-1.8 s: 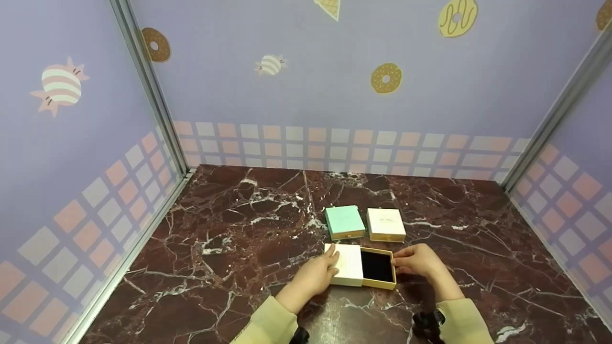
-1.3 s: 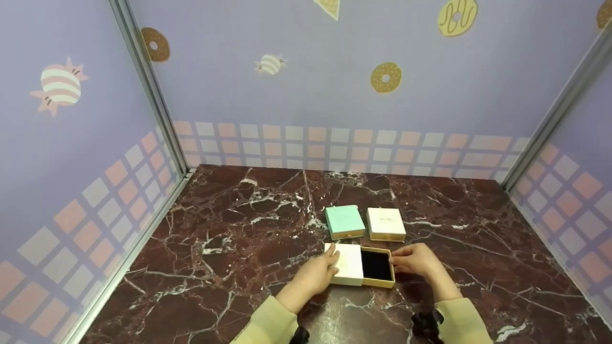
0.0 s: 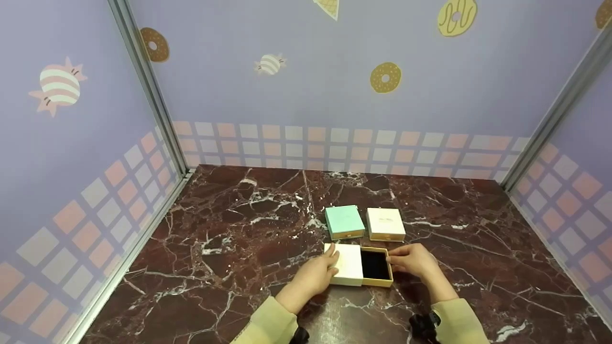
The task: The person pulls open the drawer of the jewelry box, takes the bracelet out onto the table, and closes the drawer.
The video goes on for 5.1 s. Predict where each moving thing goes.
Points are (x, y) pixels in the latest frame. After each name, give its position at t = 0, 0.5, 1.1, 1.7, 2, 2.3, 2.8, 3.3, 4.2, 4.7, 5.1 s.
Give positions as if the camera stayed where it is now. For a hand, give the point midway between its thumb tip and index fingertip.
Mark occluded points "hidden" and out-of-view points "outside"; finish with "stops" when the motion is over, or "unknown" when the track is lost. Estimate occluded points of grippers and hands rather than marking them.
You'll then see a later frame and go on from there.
right hand: (383, 255) (382, 256) (381, 255) (379, 255) (379, 254) (378, 253) (375, 253) (373, 254) (371, 253) stops

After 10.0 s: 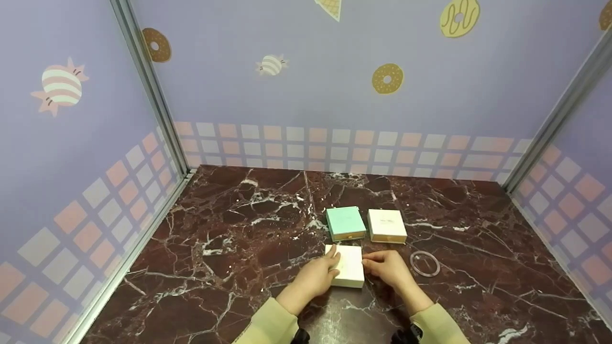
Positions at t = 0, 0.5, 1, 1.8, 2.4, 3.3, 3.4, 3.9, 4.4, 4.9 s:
left hand: (337, 258) (337, 258) (340, 260) (338, 264) (327, 257) (320, 251) (323, 251) stops
right hand: (358, 257) (358, 256) (359, 243) (352, 245) (357, 256) (355, 260) stops

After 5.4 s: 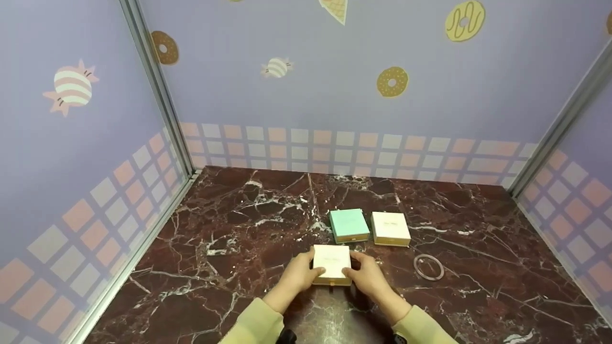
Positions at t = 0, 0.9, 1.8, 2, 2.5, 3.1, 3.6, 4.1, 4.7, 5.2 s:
cream jewelry box with gold drawer: (332, 265) (305, 246) (298, 227) stops
left hand: (315, 253) (289, 236) (282, 218) (281, 217) (281, 217) (279, 213) (295, 203) (320, 201) (332, 214) (330, 216)
right hand: (343, 255) (316, 238) (308, 220) (308, 219) (308, 220) (314, 210) (334, 201) (351, 201) (357, 209) (355, 215)

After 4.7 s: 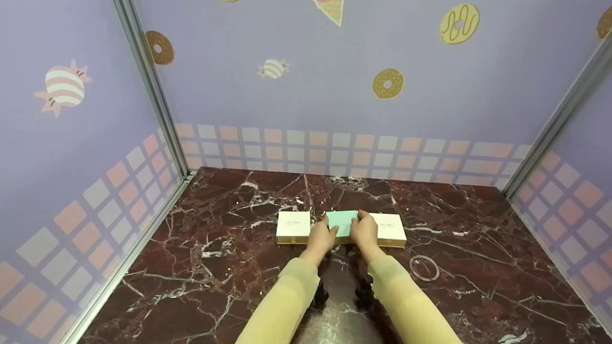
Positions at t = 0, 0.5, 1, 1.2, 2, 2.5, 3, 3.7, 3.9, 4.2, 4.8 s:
mint green jewelry box: (343, 226) (340, 227) (340, 229) (340, 231) (341, 243) (342, 254) (343, 262) (344, 264) (343, 265) (344, 268) (346, 270)
left hand: (328, 216) (326, 217) (326, 219) (325, 221) (325, 232) (325, 242) (326, 250) (326, 253) (327, 254) (332, 257) (333, 258)
right hand: (353, 210) (351, 216) (351, 219) (351, 220) (352, 232) (353, 243) (354, 251) stops

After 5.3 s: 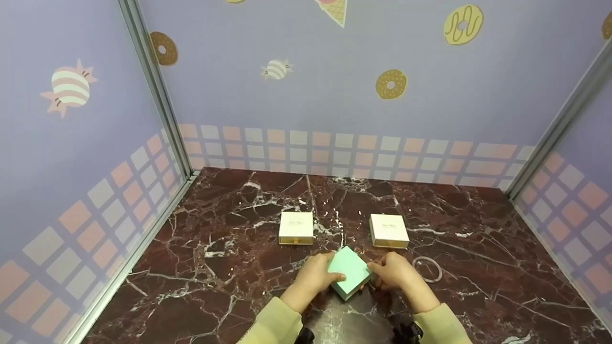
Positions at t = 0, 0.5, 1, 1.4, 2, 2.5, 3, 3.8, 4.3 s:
right hand: (368, 267) (363, 272) (363, 269) (361, 263) (358, 259) (358, 258) (359, 258) (362, 263) (360, 265)

